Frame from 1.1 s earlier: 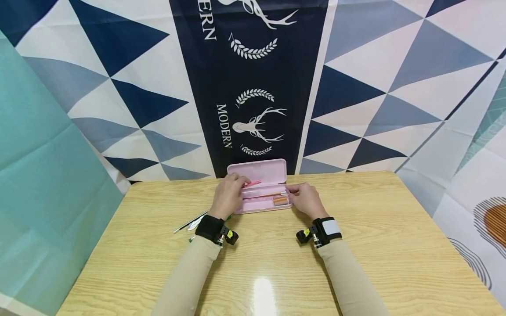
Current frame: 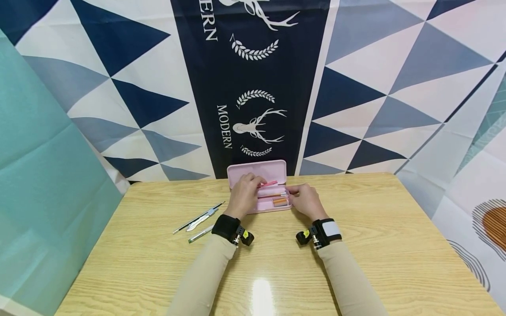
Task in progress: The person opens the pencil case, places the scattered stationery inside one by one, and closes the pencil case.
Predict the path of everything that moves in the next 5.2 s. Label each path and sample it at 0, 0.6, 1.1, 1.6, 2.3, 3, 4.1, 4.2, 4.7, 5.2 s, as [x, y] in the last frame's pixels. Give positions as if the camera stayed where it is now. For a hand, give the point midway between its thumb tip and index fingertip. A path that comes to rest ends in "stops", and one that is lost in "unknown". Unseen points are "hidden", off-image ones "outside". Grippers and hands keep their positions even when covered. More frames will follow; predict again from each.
left hand: [268, 186] [270, 192] [269, 193] [269, 194] [270, 190] [265, 188] [239, 198] [237, 199] [228, 204] [224, 207]

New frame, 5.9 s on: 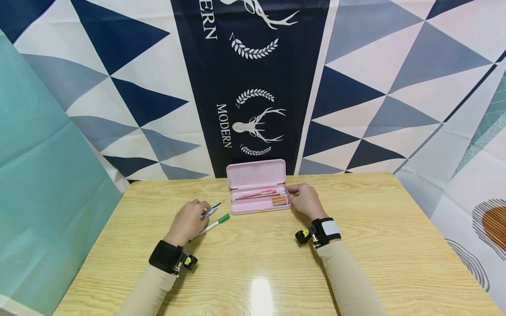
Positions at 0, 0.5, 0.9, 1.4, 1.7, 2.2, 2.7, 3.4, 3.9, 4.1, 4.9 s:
craft knife with light blue cap: [209, 213] [208, 214] [208, 214] [208, 213] [207, 211] [203, 206] [208, 205] [217, 202] [231, 199] [237, 198] [250, 199]
left hand: [217, 214] [215, 214] [216, 214] [217, 215] [215, 211] [214, 204] [216, 203] [225, 201] [239, 199] [241, 200] [256, 199]

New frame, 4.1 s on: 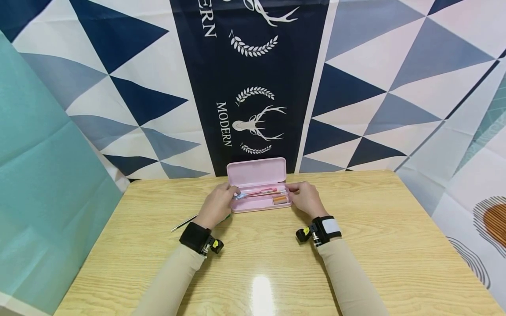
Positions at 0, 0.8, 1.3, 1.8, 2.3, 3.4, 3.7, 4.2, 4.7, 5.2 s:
craft knife with light blue cap: [237, 197] [250, 197] [255, 198] [257, 200] [258, 202] stops
left hand: [242, 199] [256, 198] [263, 197] [265, 199] [266, 200] [266, 200] [266, 201] [267, 200] [265, 197] [257, 197]

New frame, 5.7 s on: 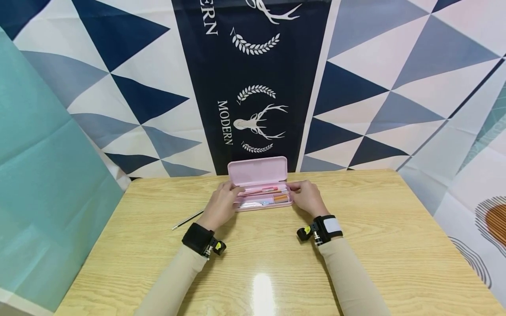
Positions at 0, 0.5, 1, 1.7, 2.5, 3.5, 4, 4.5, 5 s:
thin black pencil: [195, 217] [195, 217] [195, 217] [195, 217] [205, 211] [204, 210] [201, 209] [200, 204] [202, 203]
left hand: [250, 197] [237, 199] [224, 203] [213, 205] [212, 209] [211, 211] [208, 208] [206, 202] [209, 200]

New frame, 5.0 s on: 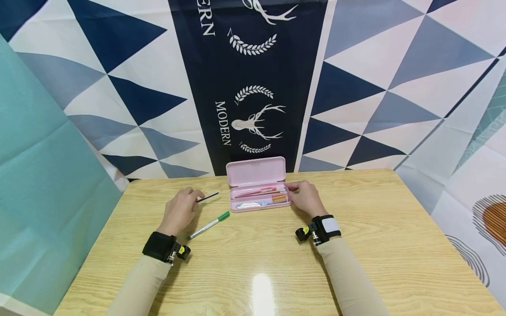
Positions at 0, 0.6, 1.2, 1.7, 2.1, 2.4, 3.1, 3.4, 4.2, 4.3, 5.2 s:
thin black pencil: [198, 201] [207, 197] [218, 193] [225, 190] [231, 189] [236, 188] [248, 188] [251, 189] [256, 194] stops
left hand: [207, 201] [216, 196] [226, 193] [233, 189] [239, 188] [245, 188] [256, 189] [260, 190] [264, 192] stops

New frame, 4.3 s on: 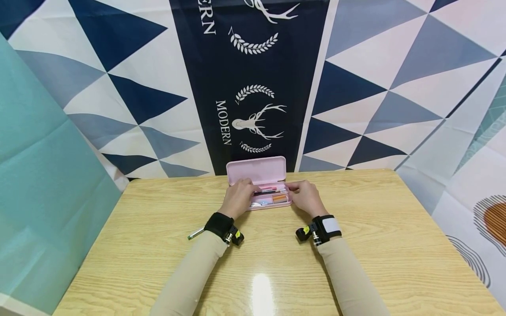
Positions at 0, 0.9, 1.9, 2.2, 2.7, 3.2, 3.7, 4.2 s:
left hand: [264, 192] [267, 194] [268, 192] [266, 192] [263, 196] [254, 203] [248, 210] [243, 214]

